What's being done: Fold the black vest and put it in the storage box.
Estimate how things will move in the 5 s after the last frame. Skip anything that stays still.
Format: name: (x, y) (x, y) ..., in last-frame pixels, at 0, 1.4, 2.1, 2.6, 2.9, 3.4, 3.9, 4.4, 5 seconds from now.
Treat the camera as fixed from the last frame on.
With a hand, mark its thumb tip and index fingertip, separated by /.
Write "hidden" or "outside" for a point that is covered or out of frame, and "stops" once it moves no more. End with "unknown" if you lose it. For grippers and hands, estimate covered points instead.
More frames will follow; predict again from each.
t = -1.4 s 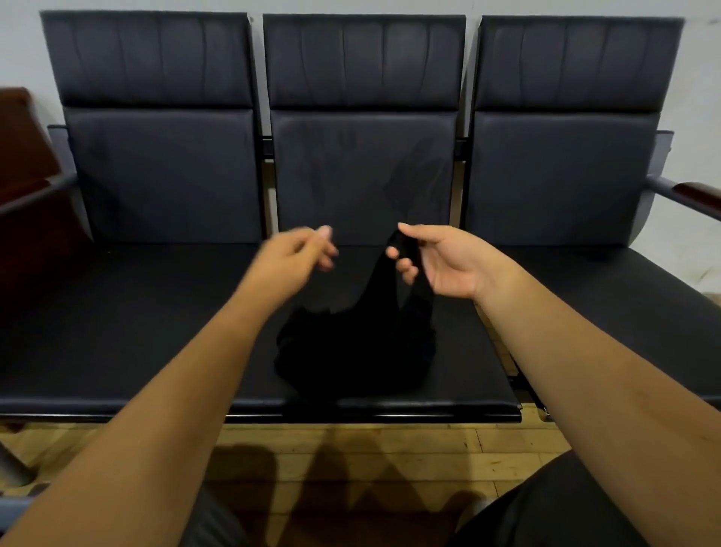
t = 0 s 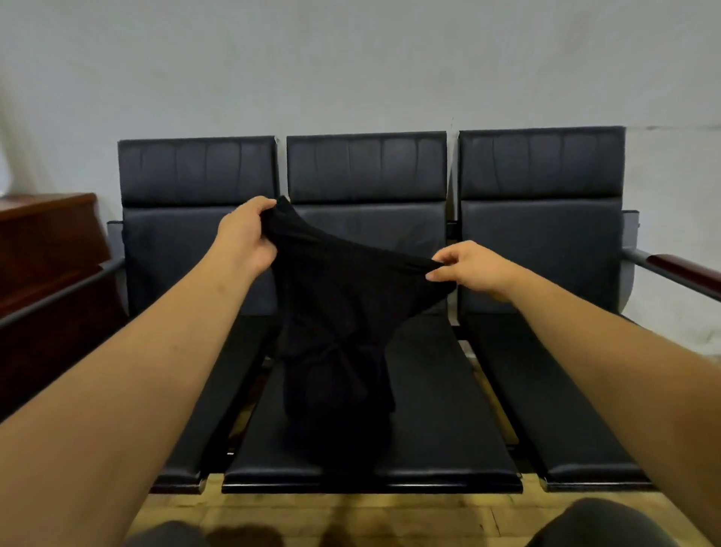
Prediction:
black vest: (344, 316) (363, 261) (369, 229) (372, 282) (374, 289) (376, 316) (371, 350) (377, 363) (366, 358)
left hand: (276, 207)/(282, 201) (269, 136)/(269, 124) (271, 108)/(276, 98) (363, 123)/(373, 125) (388, 201)/(364, 186) (363, 230)/(370, 234) (355, 232)/(383, 267) (331, 278)/(342, 276) (293, 268)/(301, 264)
right hand: (427, 279)/(429, 280) (445, 138)/(434, 153) (461, 107)/(449, 101) (348, 137)/(342, 140) (353, 142)/(353, 142) (381, 213)/(381, 245) (372, 278)/(369, 275) (403, 295)/(392, 284) (454, 263)/(444, 268)

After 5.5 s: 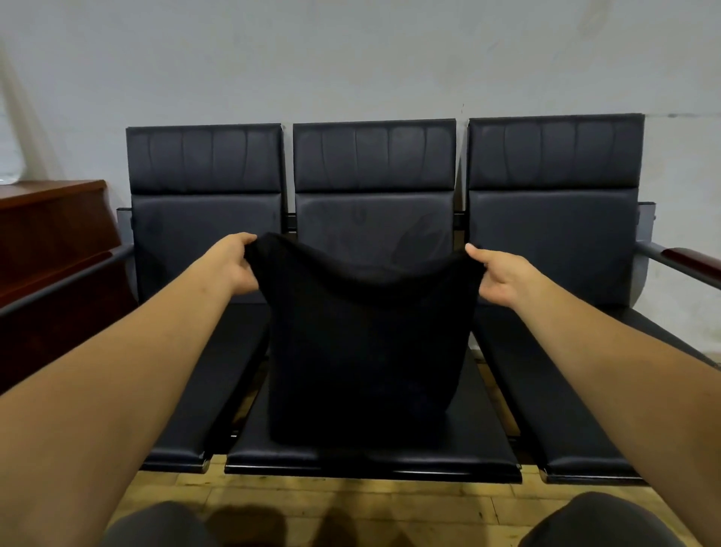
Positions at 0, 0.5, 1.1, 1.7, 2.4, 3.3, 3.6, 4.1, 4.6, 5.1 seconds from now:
black vest: (364, 350) (376, 329) (364, 221) (366, 361) (363, 369) (376, 393) (376, 393) (376, 393) (373, 386) (371, 348)
left hand: (261, 240)/(273, 244) (273, 210)/(279, 220) (288, 152)/(287, 153) (259, 356)/(266, 355) (244, 392)/(251, 391) (332, 399)/(308, 377) (336, 351)/(325, 336) (319, 334)/(315, 323) (318, 325)/(309, 322) (311, 288)/(295, 300)
right hand: (462, 252)/(454, 254) (476, 217)/(474, 225) (471, 165)/(469, 168) (478, 370)/(476, 371) (481, 393)/(475, 384) (432, 394)/(441, 378) (419, 342)/(426, 335) (432, 335)/(432, 322) (435, 334)/(439, 329) (440, 301)/(449, 299)

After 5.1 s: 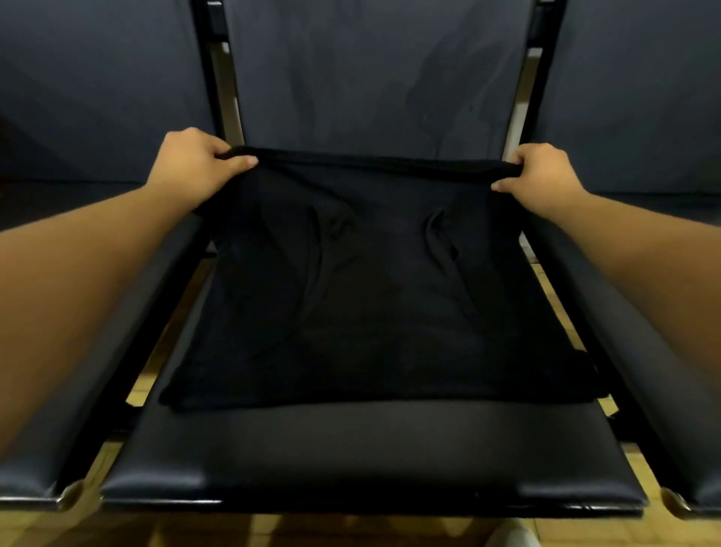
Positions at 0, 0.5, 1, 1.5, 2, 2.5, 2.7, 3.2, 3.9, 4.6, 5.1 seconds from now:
black vest: (377, 288) (383, 386) (380, 383) (361, 372) (355, 365) (352, 376) (327, 376) (341, 405) (357, 369) (359, 355) (335, 312)
left hand: (255, 154)/(225, 179) (190, 290)/(186, 293) (140, 398)/(158, 388) (223, 311)/(183, 304) (226, 329)/(202, 335) (194, 337)/(197, 337) (185, 292)/(199, 294) (379, 267)/(370, 278) (285, 308)/(261, 314) (297, 299)/(315, 292) (252, 226)/(294, 224)
right hand: (493, 183)/(512, 180) (571, 312)/(585, 307) (610, 387)/(587, 376) (409, 324)/(430, 285) (402, 344)/(408, 300) (380, 356)/(384, 309) (333, 360)/(346, 315) (416, 266)/(384, 313) (427, 343)/(440, 345) (443, 323)/(451, 334) (413, 242)/(367, 290)

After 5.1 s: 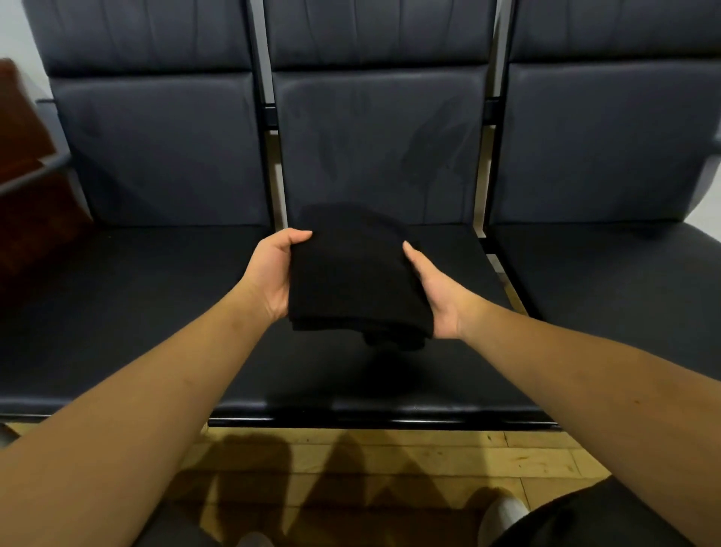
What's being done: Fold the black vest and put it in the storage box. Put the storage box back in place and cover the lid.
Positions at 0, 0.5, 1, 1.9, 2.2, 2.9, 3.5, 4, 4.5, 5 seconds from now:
black vest: (358, 276) (347, 233) (295, 210) outside outside outside outside outside outside outside
left hand: (312, 237)/(332, 239) (301, 213)/(319, 218) (255, 188)/(269, 199) outside outside outside outside outside unknown
right hand: (401, 246)/(375, 278) (378, 201)/(377, 208) (319, 184)/(328, 197) outside outside outside outside outside outside outside

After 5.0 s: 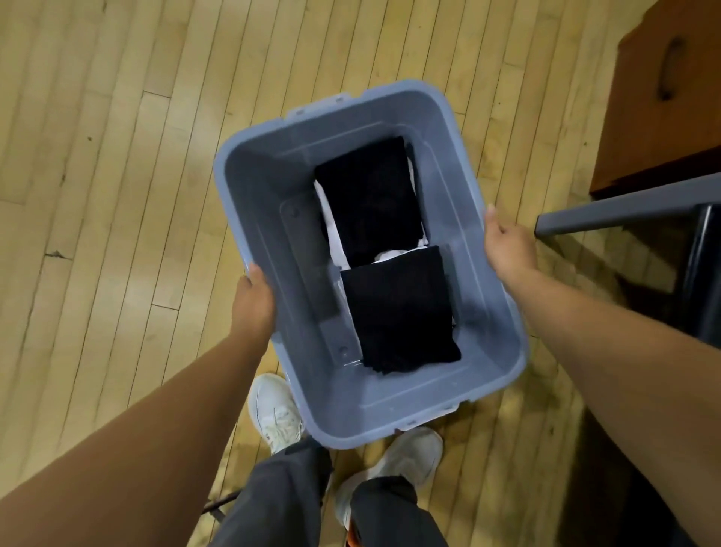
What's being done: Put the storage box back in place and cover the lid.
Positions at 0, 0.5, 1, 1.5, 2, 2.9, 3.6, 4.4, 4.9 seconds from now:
black vest: (370, 201) (392, 60) hidden hidden hidden hidden hidden hidden hidden
blue-gray plastic storage box: (370, 265) (373, 184) hidden hidden hidden hidden outside hidden hidden
left hand: (250, 263)/(261, 279) (120, 17)/(159, 92) unknown
right hand: (487, 208)/(486, 246) (586, 113)/(541, 175) unknown

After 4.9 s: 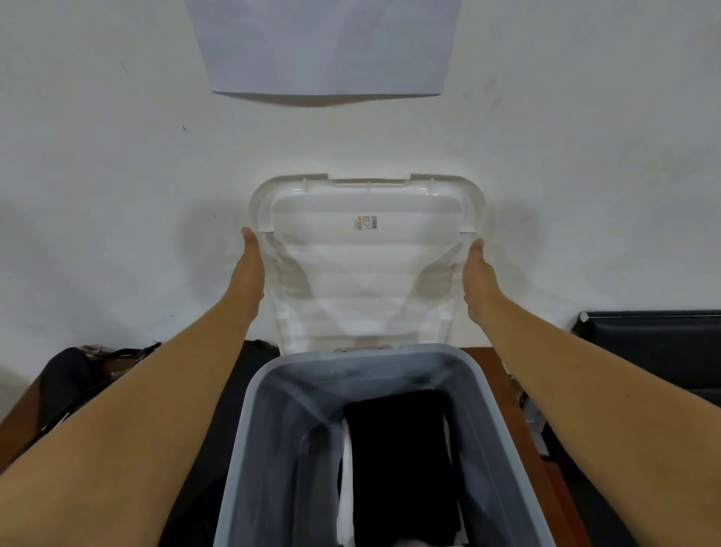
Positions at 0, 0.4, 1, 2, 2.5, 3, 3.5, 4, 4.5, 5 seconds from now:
white plastic box lid: (366, 262) (367, 256) (381, 311) (393, 536) (386, 517) (382, 498) (387, 499) (389, 503) (383, 512) (383, 512)
left hand: (242, 220)/(260, 249) (215, 202)/(256, 248) (135, 363)/(160, 335) outside outside outside outside outside (319, 546)/(297, 501) (369, 422)/(338, 379)
right hand: (480, 240)/(466, 259) (522, 232)/(481, 245) (566, 332)/(556, 314) outside outside outside outside outside (448, 528)/(450, 517) (387, 346)/(410, 317)

